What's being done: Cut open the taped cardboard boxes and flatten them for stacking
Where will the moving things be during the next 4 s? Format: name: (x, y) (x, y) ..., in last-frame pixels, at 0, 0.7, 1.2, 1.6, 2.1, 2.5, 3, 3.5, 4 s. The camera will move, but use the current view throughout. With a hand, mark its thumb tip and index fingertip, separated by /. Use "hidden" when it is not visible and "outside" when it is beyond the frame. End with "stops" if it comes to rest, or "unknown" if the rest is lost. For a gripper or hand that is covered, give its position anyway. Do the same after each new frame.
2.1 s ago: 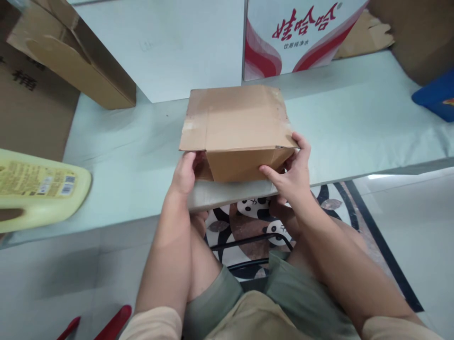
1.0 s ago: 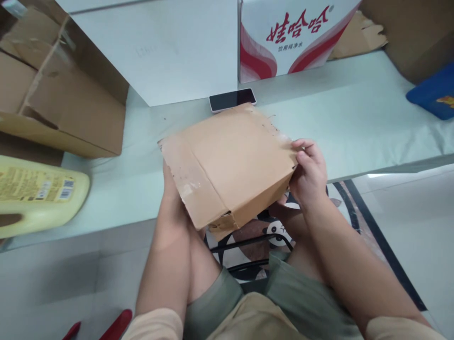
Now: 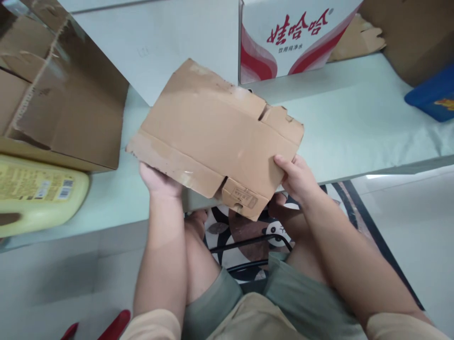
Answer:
small brown cardboard box: (216, 137) (239, 108) outside (404, 49) (359, 41) stops
small brown cardboard box: (60, 99) (60, 99) (60, 99) (60, 99) (60, 99) (60, 99) (18, 135) (165, 176) (212, 160)
left hand: (144, 137)/(165, 143) (140, 140)/(153, 136) (131, 139)/(148, 136) (141, 135)/(158, 137) (120, 144)/(137, 147) (84, 166)/(98, 169) (58, 191)/(53, 194) (81, 155)/(108, 141) (173, 130)/(168, 123)
right hand: (273, 155)/(270, 157) (270, 162)/(277, 165) (399, 128)/(426, 138) unknown

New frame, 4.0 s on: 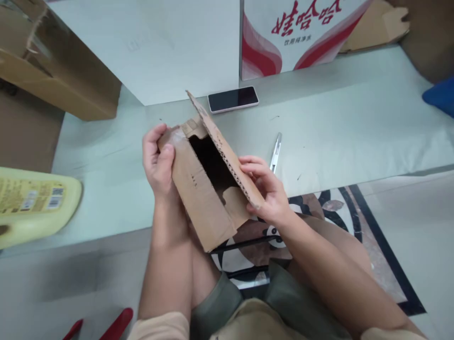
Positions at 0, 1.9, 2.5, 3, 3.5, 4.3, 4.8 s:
small brown cardboard box: (209, 179) (213, 151) (233, 149) (221, 147) (205, 133) (222, 137) (232, 152)
right hand: (245, 211)/(238, 173) (254, 191)/(247, 152) (246, 216)/(245, 173) (267, 203)/(262, 161) (245, 183)/(242, 169) (246, 170)/(260, 153) (289, 156)/(273, 151)

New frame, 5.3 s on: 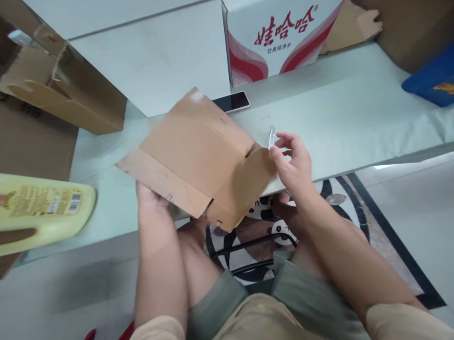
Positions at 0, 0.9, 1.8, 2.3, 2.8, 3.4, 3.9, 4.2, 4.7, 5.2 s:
small brown cardboard box: (199, 161) (219, 155) (227, 144) outside outside (353, 33) stops
small brown cardboard box: (67, 83) (67, 83) (67, 83) (67, 83) (67, 83) (67, 83) (85, 99) (115, 112) (199, 159) (204, 161)
right hand: (270, 146)/(277, 137) (255, 152)/(257, 155) (265, 151)/(272, 144) (448, 128)/(446, 116) outside/(414, 4) (200, 136)/(201, 137) (88, 116)/(66, 95) (106, 119)/(99, 106) (220, 166)/(241, 126) (241, 163)/(243, 143)

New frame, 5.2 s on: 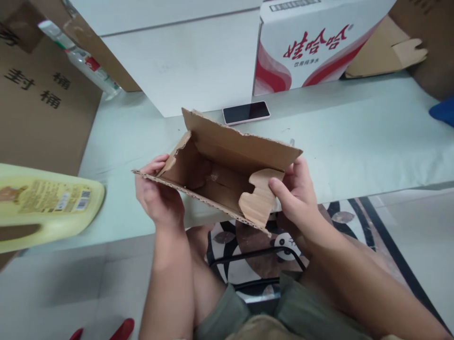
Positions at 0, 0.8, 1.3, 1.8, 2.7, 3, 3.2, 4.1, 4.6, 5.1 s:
small brown cardboard box: (223, 170) (226, 188) (177, 157) (230, 165) stops
white utility knife: (288, 173) (288, 173) (288, 173) (288, 173) (289, 159) (307, 136) (381, 155) (339, 223) hidden hidden
left hand: (149, 179)/(161, 170) (173, 180)/(185, 168) (168, 165)/(180, 168) (225, 185)/(218, 187) (230, 184)/(227, 170) stops
right hand: (269, 179)/(272, 158) (278, 193)/(267, 164) (257, 210)/(233, 186) (273, 191)/(266, 179) (286, 173)/(288, 161) (312, 155)/(304, 153) (334, 168)/(337, 172) (312, 193)/(321, 199) (310, 194)/(318, 201) (309, 193)/(313, 195)

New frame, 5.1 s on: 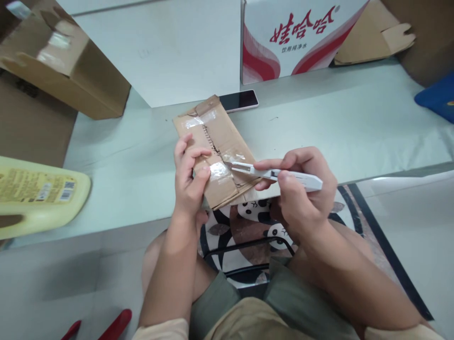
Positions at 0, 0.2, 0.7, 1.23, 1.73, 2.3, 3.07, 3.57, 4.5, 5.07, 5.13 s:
small brown cardboard box: (215, 151) (216, 152) (209, 154) (197, 152) (202, 147) (204, 134) (204, 137) (204, 138) (218, 139) (222, 151) (218, 166)
white utility knife: (277, 175) (288, 175) (343, 146) (271, 142) (264, 148) stops
left hand: (212, 169)/(210, 157) (211, 169)/(209, 157) (194, 170)/(196, 159) (168, 171)/(156, 153) (211, 207)/(176, 154) (171, 170)/(152, 155) (167, 161)/(179, 162) (167, 165)/(180, 148) (176, 160)/(179, 158) unknown
right hand: (279, 171)/(284, 174) (289, 167)/(295, 172) (358, 142)/(360, 147) (262, 166)/(260, 157) (256, 169)/(254, 159) (253, 171)/(251, 163) (258, 161)/(252, 140) (250, 168)/(252, 150) (248, 168)/(257, 151) (280, 148)/(271, 140) (279, 150)/(268, 143)

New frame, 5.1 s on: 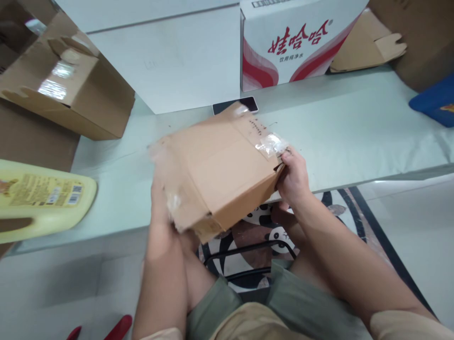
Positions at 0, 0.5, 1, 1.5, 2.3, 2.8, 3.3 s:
small brown cardboard box: (220, 170) (194, 160) (185, 155) (404, 70) (354, 54) (354, 54) hidden
right hand: (277, 155)/(268, 148) (267, 156)/(268, 150) (266, 163)/(264, 171) (408, 131)/(407, 150) (339, 123)/(339, 126) (211, 143)/(205, 136) (74, 131)/(76, 127)

